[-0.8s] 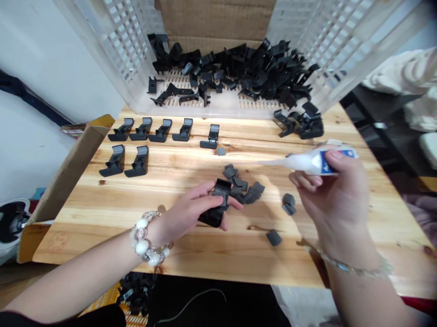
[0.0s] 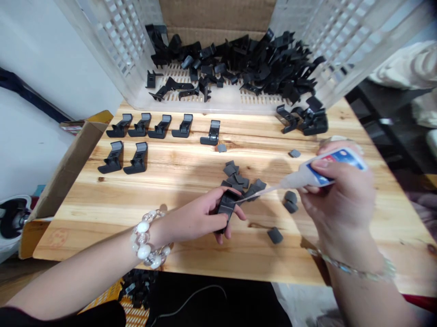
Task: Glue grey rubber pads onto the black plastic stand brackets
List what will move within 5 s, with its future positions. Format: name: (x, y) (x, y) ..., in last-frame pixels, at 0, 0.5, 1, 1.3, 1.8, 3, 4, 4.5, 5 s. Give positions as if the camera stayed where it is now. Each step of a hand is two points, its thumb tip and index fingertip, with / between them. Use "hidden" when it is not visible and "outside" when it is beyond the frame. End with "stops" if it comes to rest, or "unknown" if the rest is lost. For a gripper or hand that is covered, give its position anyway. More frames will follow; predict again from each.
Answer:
white glue bottle with blue label: (328, 169) (325, 169) (326, 170) (327, 170) (332, 170) (334, 177) (262, 181) (244, 197) (250, 191)
black plastic stand bracket: (225, 211) (225, 211) (224, 211) (224, 210) (223, 211) (223, 210) (222, 198) (221, 202) (224, 203)
grey rubber pad: hidden hidden hidden hidden hidden hidden (237, 191) (232, 194) (228, 197)
left hand: (232, 220)/(242, 198) (230, 221)/(243, 199) (230, 219)/(242, 199) (230, 217)/(242, 199) (233, 212)/(240, 194) (231, 211)/(239, 195) (233, 200)/(234, 191) (234, 204)/(235, 202) (234, 209)/(240, 194)
right hand: (308, 163)/(329, 159) (306, 163)/(325, 160) (307, 163)/(324, 160) (307, 164)/(324, 159) (310, 166)/(332, 159) (310, 170)/(333, 163) (241, 193)/(247, 186) (231, 200)/(231, 198) (232, 193)/(236, 196)

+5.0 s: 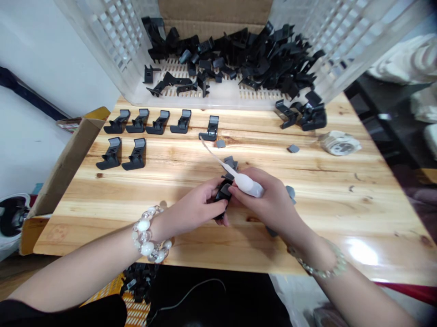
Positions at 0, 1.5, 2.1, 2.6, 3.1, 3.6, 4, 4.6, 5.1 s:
white glue bottle with blue label: (249, 185) (281, 168) (276, 169) (289, 171) (291, 165) (295, 151) (299, 156) (287, 163) (275, 170)
black plastic stand bracket: (222, 196) (213, 199) (197, 180) (160, 153) stops
black plastic stand bracket: (203, 84) (203, 84) (203, 84) (203, 84) (203, 84) (205, 77) (256, 148) (245, 163) (237, 175)
grey rubber pad: (226, 189) (220, 183) (202, 163) (161, 137) (163, 142) stops
left hand: (232, 203)/(239, 189) (222, 182)/(226, 184) (207, 164)/(207, 168) (165, 137)/(163, 131) (226, 133)/(225, 128) (212, 89)/(210, 88) (236, 164)/(246, 160) (228, 174)/(227, 153) (233, 189)/(243, 158)
right hand: (231, 188)/(234, 190) (255, 167)/(265, 166) (252, 170)/(260, 169) (264, 169)/(269, 171) (270, 164)/(273, 167) (274, 154)/(278, 157) (293, 142)/(281, 146) (269, 159)/(275, 156) (251, 172)/(259, 165)

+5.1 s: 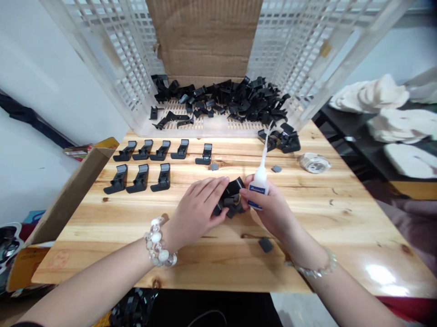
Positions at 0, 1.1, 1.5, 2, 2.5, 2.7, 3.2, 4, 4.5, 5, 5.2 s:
white glue bottle with blue label: (257, 189) (253, 190) (246, 190) (251, 192) (252, 191) (253, 190) (252, 192) (244, 192) (268, 172) (312, 150) (301, 162)
black plastic stand bracket: (229, 194) (211, 188) (209, 189) (212, 190) (208, 188) (207, 187) (217, 195) (221, 199) (218, 197) (221, 202) (225, 206)
left hand: (226, 207)/(231, 180) (222, 190)/(224, 188) (223, 195)/(220, 187) (229, 203)/(225, 193) (224, 199)/(221, 189) (224, 200)/(220, 190) (226, 196)/(230, 193) (228, 202)/(237, 193) (224, 193)/(228, 195) (231, 197)/(230, 198) (234, 203)/(232, 203)
right hand: (238, 191)/(246, 185) (232, 198)/(239, 192) (228, 200)/(236, 193) (232, 199)/(239, 192) (231, 199)/(239, 192) (231, 199)/(238, 191) (229, 200)/(237, 193) (224, 203)/(231, 195) (267, 165)/(265, 168) (303, 146)/(314, 159) (285, 156)/(300, 165)

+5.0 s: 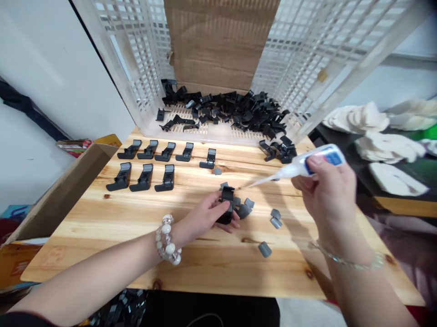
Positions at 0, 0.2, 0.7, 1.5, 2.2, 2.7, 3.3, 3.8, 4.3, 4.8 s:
white glue bottle with blue label: (314, 163) (303, 172) (303, 173) (301, 175) (303, 179) (305, 176) (307, 172) (269, 178) (282, 176) (282, 177)
black plastic stand bracket: (225, 205) (228, 209) (229, 209) (229, 211) (228, 211) (227, 211) (225, 207) (215, 191) (210, 184) (211, 185)
left hand: (236, 201)/(233, 202) (239, 207)/(235, 208) (238, 208)/(235, 211) (236, 209)/(235, 212) (235, 206)/(233, 210) (234, 207)/(234, 210) (233, 203)/(232, 206) (221, 189)/(222, 190) (215, 182)/(215, 186) (217, 184)/(216, 187)
right hand: (307, 158)/(315, 171) (289, 166)/(302, 175) (290, 170)/(302, 178) (288, 172)/(301, 178) (287, 175)/(303, 182) unknown

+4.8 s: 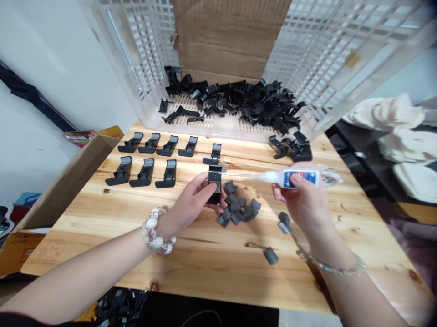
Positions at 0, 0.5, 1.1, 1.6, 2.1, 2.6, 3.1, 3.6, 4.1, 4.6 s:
white glue bottle with blue label: (297, 179) (312, 175) (264, 184) (251, 200) (260, 195) (260, 198) (258, 197) (260, 196) (269, 191) (263, 194)
black plastic stand bracket: (214, 184) (214, 184) (226, 195) (233, 204) (236, 212) (235, 213) (235, 213) (236, 213) (237, 214) (232, 220)
left hand: (222, 184)/(221, 187) (223, 184)/(221, 187) (230, 196)/(235, 196) (236, 208)/(240, 202) (237, 214)/(241, 214) (237, 214)/(241, 216) (237, 214)/(242, 212) (238, 215)/(243, 213) (235, 216)/(243, 208) (235, 203)/(239, 213)
right hand: (289, 174)/(293, 171) (304, 171)/(305, 169) (261, 187)/(258, 181) (234, 207)/(236, 203) (241, 199)/(245, 199) (241, 199)/(245, 201) (240, 199)/(246, 199) (239, 199)/(246, 197) (245, 195)/(251, 193) (241, 201)/(247, 199)

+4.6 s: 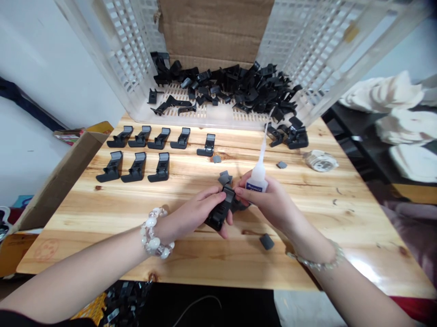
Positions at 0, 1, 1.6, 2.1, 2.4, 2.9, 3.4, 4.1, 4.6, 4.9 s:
white glue bottle with blue label: (257, 182) (280, 171) (280, 166) (289, 166) (295, 174) (290, 171) (287, 167) (294, 157) (318, 158) (300, 167)
black plastic stand bracket: (221, 208) (189, 172) (196, 169) stops
black plastic stand bracket: (274, 134) (274, 134) (274, 134) (274, 134) (274, 134) (274, 134) (274, 134) (274, 134) (253, 149) (235, 161)
grey rubber pad: (229, 193) (187, 158) (189, 158) stops
grey rubber pad: (216, 159) (216, 159) (216, 159) (252, 167) (254, 175) (252, 168) (257, 169) (270, 156) (296, 149) (275, 159)
left hand: (229, 192)/(233, 202) (190, 158)/(191, 156) (211, 157)/(214, 153) (255, 167)/(256, 163) (254, 171)/(257, 169) (246, 178)/(258, 148) (260, 181)/(261, 140) (276, 129)/(269, 137) unknown
right hand: (234, 190)/(241, 188) (259, 172)/(265, 170) (261, 171)/(267, 168) (268, 171)/(268, 161) (275, 175)/(269, 166) (270, 175)/(269, 163) (269, 175)/(265, 166) (274, 156)/(278, 156) (306, 147)/(300, 148) (284, 160)/(280, 158)

